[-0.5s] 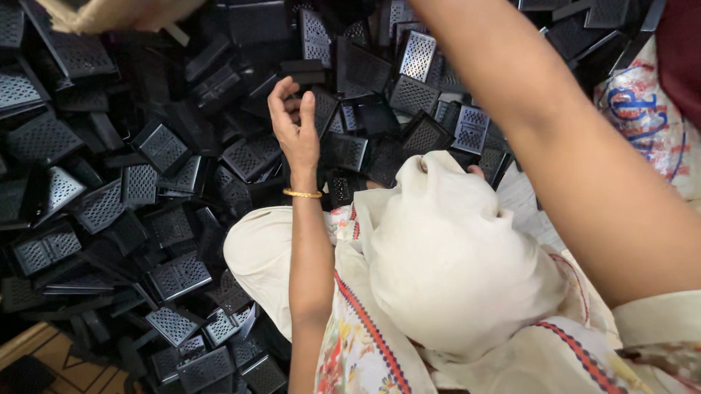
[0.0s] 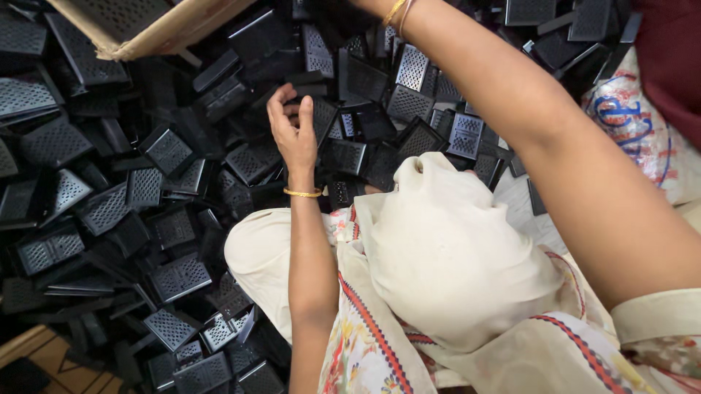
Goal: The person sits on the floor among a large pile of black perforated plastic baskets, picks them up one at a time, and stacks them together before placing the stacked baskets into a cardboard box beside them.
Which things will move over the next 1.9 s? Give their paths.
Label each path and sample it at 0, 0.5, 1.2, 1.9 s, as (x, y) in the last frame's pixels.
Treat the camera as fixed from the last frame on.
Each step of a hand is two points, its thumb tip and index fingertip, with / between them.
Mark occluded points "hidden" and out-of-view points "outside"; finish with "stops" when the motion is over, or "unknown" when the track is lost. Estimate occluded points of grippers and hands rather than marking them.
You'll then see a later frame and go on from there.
black perforated plastic basket: (489, 167) (489, 167) (489, 167) (479, 137)
left hand: (308, 99)/(289, 86) (302, 95)/(284, 82) (361, 156)/(361, 128) (327, 115)/(302, 95)

